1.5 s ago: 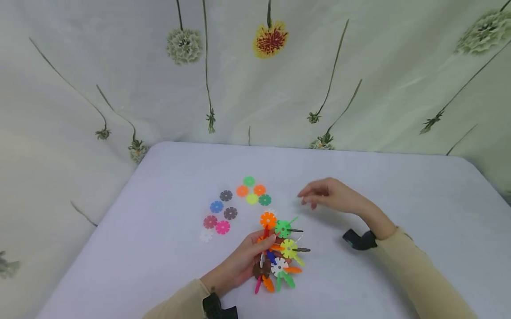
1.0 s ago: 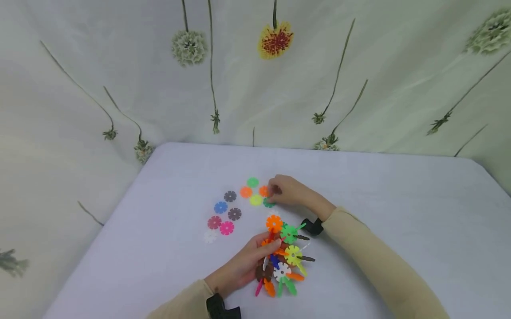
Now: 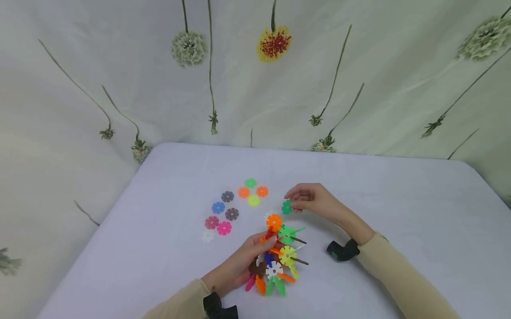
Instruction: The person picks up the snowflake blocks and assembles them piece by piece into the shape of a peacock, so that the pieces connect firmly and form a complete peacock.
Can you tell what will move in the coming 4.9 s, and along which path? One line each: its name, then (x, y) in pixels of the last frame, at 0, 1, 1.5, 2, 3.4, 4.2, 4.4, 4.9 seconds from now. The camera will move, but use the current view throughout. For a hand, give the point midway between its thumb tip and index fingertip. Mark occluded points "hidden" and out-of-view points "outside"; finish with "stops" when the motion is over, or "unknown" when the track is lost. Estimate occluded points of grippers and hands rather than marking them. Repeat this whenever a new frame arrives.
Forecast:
dark green snowflake block: (287, 207) (295, 230) (294, 227) (294, 233) (297, 234) (296, 240) (299, 238) (298, 236)
orange snowflake block: (262, 191) (262, 191) (262, 191) (262, 191) (289, 214) stops
white snowflake block: (269, 216) (269, 216) (269, 216) (269, 216) (269, 216) (269, 216) (269, 216) (279, 213)
right hand: (278, 204) (288, 228) (287, 227) (279, 211) (280, 214) (279, 217) (272, 205) (267, 214)

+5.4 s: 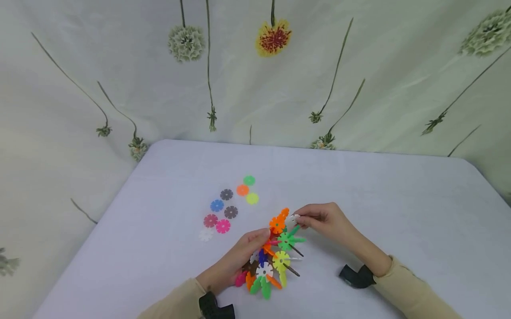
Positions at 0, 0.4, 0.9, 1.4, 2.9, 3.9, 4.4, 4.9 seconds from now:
multicolored snowflake block assembly: (271, 256) (271, 258) (273, 263) (274, 264) (302, 193) stops
orange snowflake block: (284, 214) (286, 215) (286, 219) (285, 220) (298, 165) hidden hidden hidden
dark green snowflake block: (276, 224) (276, 224) (276, 224) (276, 224) hidden (279, 230) (291, 238) (300, 245)
left hand: (263, 231) (266, 233) (271, 240) (270, 242) (288, 178) (203, 201) (202, 214) (209, 208)
right hand: (286, 219) (283, 222) (283, 229) (280, 231) (321, 227) (266, 231) (278, 239) (287, 245)

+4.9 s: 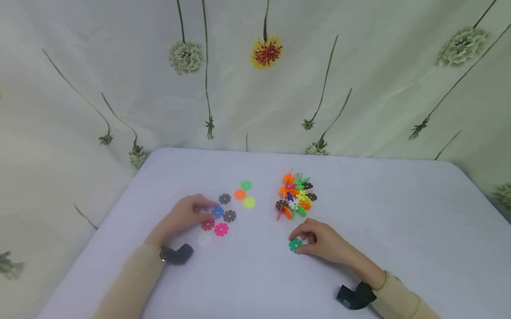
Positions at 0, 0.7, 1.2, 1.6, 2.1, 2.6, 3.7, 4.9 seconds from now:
dark green snowflake block: (295, 245) (298, 242) (297, 236) (287, 245) (286, 245) (286, 248) (289, 241) (285, 247)
blue snowflake block: (217, 212) (217, 214) (245, 230) (272, 246) (272, 246) (274, 251) (278, 246) (278, 258)
red snowflake block: (208, 224) (208, 224) (208, 224) (208, 224) (208, 224) (208, 224) (205, 226) (264, 237)

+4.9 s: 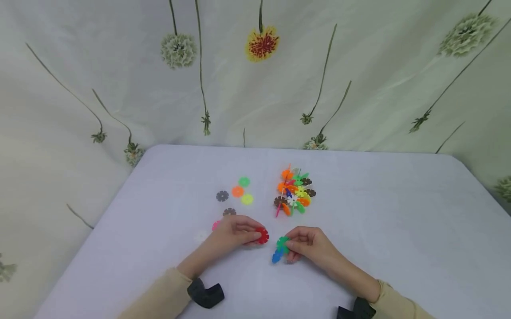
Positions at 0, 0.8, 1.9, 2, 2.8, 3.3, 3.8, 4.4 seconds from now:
dark green snowflake block: (283, 245) (283, 252) (284, 242) (284, 242) (281, 246) (279, 250) (279, 254) (278, 261)
blue snowflake block: (277, 256) (279, 264) (282, 255) (283, 256) (285, 260) (283, 265) (287, 267) (289, 271)
red snowflake block: (262, 236) (271, 244) (273, 239) (275, 239) (271, 252) (270, 257) (272, 264) (274, 273)
white snowflake block: (200, 237) (200, 237) hidden hidden (197, 226) (274, 236) (278, 240) (278, 249)
left hand: (251, 232) (261, 243) (218, 214) (207, 218) (195, 228) (264, 232) (268, 235) (269, 243)
right hand: (274, 243) (272, 248) (274, 239) (274, 239) (272, 244) (272, 248) (272, 250) (271, 255)

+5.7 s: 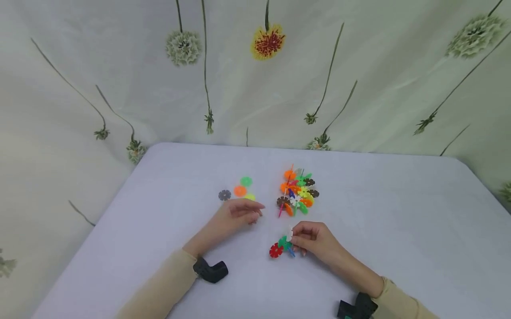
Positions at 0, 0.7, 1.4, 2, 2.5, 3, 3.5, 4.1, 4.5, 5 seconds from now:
dark green snowflake block: (284, 244) (283, 250) (283, 250) (282, 249) (289, 248) (292, 253) (299, 253) (303, 253) (297, 251) (311, 248)
blue snowflake block: (291, 252) (293, 254) (293, 254) hidden hidden hidden hidden hidden hidden (297, 240)
red snowflake block: (276, 251) (279, 259) (278, 259) (278, 258) (287, 260) (292, 263) (298, 265) (305, 263) (295, 260) (307, 257)
white snowflake block: (290, 236) (286, 243) (284, 242) (286, 239) (291, 238) (291, 241) (299, 244) (299, 244) (300, 242) (315, 239)
brown snowflake block: (224, 195) (225, 194) (231, 198) (269, 232) (271, 234) (277, 236) (284, 244) (290, 249) (289, 244) (304, 240)
left hand: (250, 212) (215, 195) (222, 198) (260, 227) (262, 230) (266, 232) (272, 239) (278, 241) (277, 233) (233, 208)
right hand: (280, 239) (279, 245) (278, 244) (275, 244) (280, 243) (283, 246) (286, 246) (287, 245) (288, 244) (302, 240)

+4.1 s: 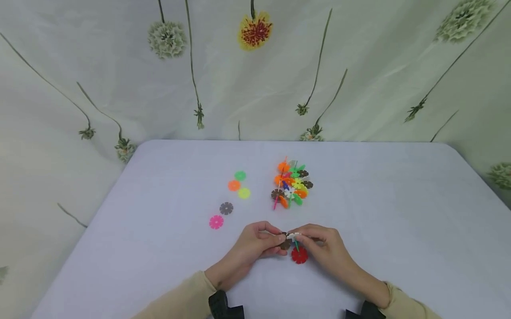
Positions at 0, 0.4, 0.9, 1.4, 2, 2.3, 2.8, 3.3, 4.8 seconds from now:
dark green snowflake block: (297, 245) (292, 244) (305, 240) (313, 237) stops
blue snowflake block: hidden hidden (291, 232) (302, 229) stops
red snowflake block: (299, 255) (290, 253) (301, 249) (307, 247) stops
white snowflake block: (293, 237) (294, 235) (309, 231) (323, 232) stops
brown snowflake block: (284, 242) (283, 238) (298, 233) (324, 231) stops
pink snowflake block: (216, 222) (216, 222) (216, 222) (216, 221) (213, 235) (246, 231) (279, 261) (283, 265) (287, 268)
brown snowflake block: (226, 208) (226, 208) (226, 208) (226, 208) (226, 208) (226, 208) (226, 208) (226, 208) (275, 259)
left hand: (273, 235) (271, 227) (227, 204) (210, 220) (210, 227) (233, 228) (265, 257) (221, 207) (264, 260)
right hand: (282, 238) (283, 237) (297, 233) (314, 233) (325, 226) (306, 230) (274, 261) stops

